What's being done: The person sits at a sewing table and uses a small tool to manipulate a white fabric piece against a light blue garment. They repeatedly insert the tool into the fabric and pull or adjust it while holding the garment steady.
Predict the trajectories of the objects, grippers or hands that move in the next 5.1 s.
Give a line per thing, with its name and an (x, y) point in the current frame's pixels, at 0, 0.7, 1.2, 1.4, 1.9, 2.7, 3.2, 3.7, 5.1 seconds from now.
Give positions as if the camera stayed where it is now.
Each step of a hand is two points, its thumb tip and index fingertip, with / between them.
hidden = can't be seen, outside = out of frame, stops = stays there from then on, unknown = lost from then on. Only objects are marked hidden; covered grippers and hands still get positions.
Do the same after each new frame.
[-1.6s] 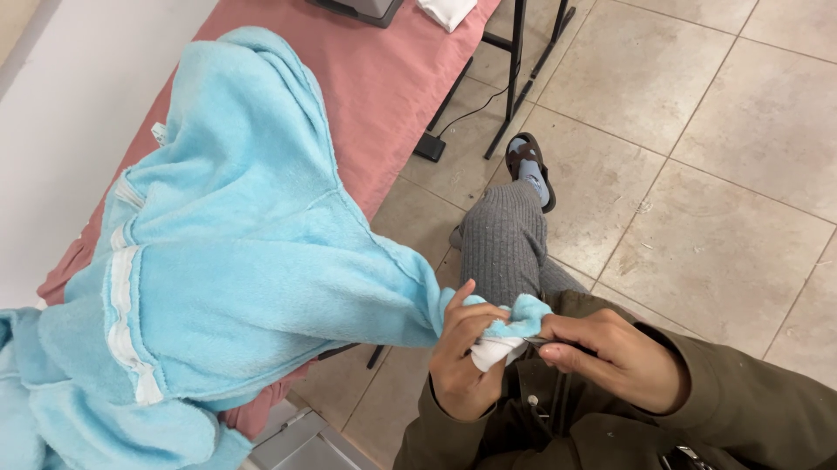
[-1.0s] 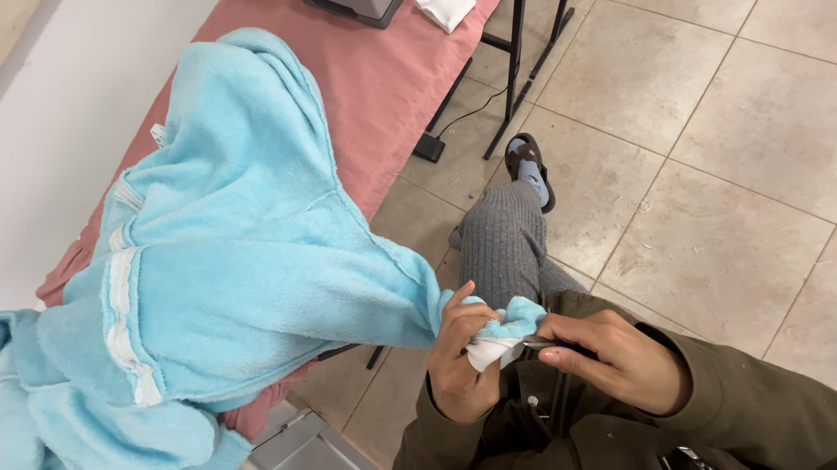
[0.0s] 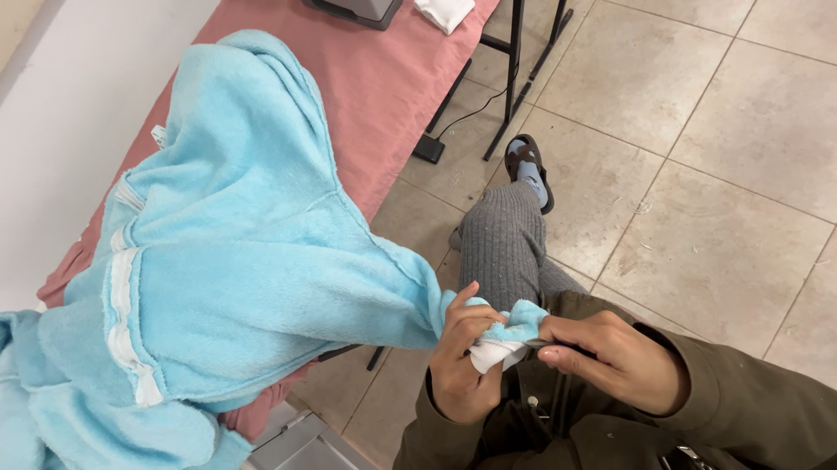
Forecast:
dark blue thread snips: (557, 346) (557, 346) (557, 344) (557, 344) (559, 349) (558, 347) (564, 322) (570, 282) (536, 301)
left hand: (503, 339)/(511, 332) (508, 338)/(516, 329) (503, 339)/(516, 328) (516, 347)/(520, 330) (511, 346)/(520, 333) (513, 341)/(523, 331) (517, 340)/(528, 332) (508, 326)/(507, 314) (503, 324)/(515, 317)
right hand: (543, 355)/(538, 349) (543, 353)/(533, 353) (544, 354)/(533, 347) (545, 354)/(531, 345) (546, 357)/(534, 352) (546, 358)/(536, 353) (534, 348)/(535, 322) (542, 295)/(546, 286) (516, 300)/(513, 290)

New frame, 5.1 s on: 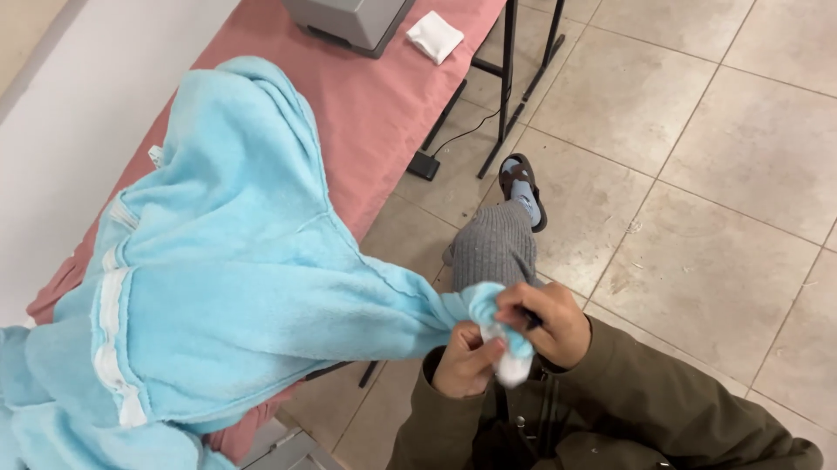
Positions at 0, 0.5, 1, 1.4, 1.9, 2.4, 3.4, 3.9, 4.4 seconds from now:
light blue fleece garment with white cuff: (225, 285) (230, 285) (234, 285) (237, 290) (243, 275) stops
dark blue thread snips: (526, 317) (526, 328) (526, 330) (515, 310) (503, 325) (539, 369) (542, 364) (543, 365) (548, 361)
left hand: (494, 339)/(507, 332) (499, 336)/(504, 341) (512, 357)/(510, 366) (510, 362)/(500, 355) (523, 380)/(510, 368) (508, 358)/(499, 346) (508, 355)/(500, 348) (509, 357)/(503, 351) (508, 359)/(501, 355)
right hand: (506, 315)/(503, 306) (498, 338)/(511, 328) (500, 341)/(507, 336) (496, 334)/(491, 340) (498, 344)/(489, 351) (532, 395)/(526, 373) (531, 384)/(527, 365) (534, 379)/(527, 361) (537, 374)/(529, 359)

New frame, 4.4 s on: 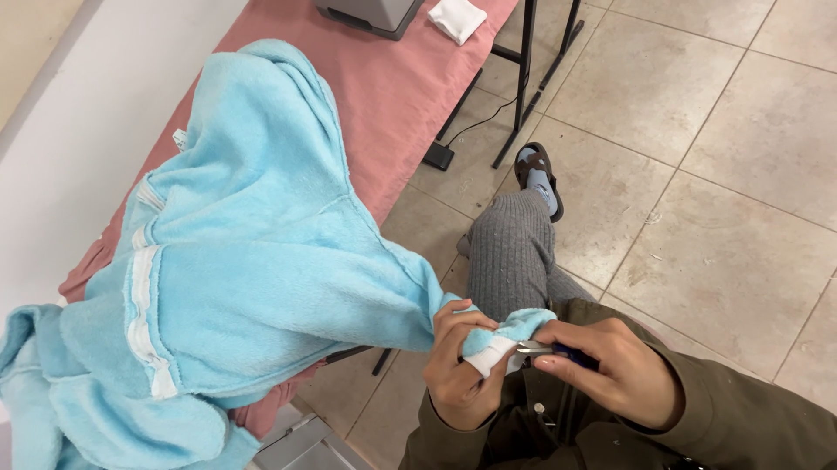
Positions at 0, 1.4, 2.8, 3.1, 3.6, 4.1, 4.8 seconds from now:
dark blue thread snips: (555, 350) (557, 348) (556, 348) (558, 352) (557, 352) (559, 354) (567, 364)
right hand: (543, 363)/(535, 348) (547, 361)/(541, 350) (545, 362)/(538, 350) (544, 364)/(536, 356) (546, 364)/(537, 354) (548, 369)/(534, 350) (555, 382)/(547, 361)

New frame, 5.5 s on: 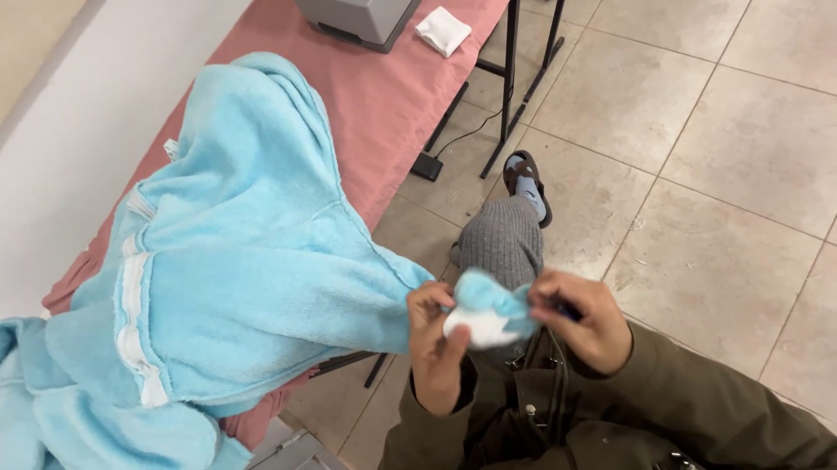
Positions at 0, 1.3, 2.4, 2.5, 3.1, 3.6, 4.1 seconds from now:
dark blue thread snips: (560, 305) (510, 293) (503, 318) (507, 323) (543, 278) (532, 284) (525, 298)
left hand: (472, 332)/(476, 322) (467, 300)/(481, 284) (443, 294)/(448, 289) (446, 295)/(450, 289) (474, 306)/(448, 263) (472, 303)/(475, 280) (476, 311)/(490, 288)
right hand: (534, 318)/(538, 310) (495, 296)/(489, 280) (485, 316)/(498, 305) (491, 318)/(502, 309) (516, 285)/(522, 259) (500, 289)/(506, 273) (495, 305)/(498, 298)

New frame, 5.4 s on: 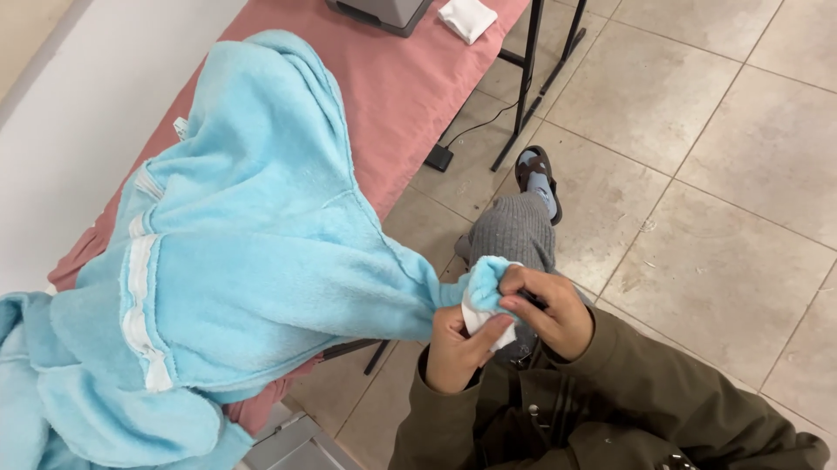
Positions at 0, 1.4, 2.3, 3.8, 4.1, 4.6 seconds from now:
dark blue thread snips: (530, 299) (550, 359) (549, 350) stops
left hand: (501, 316)/(502, 322) (510, 336)/(502, 326) stops
right hand: (504, 304)/(507, 299) (535, 383)/(520, 349) (533, 367)/(520, 340) (534, 355)/(523, 349) stops

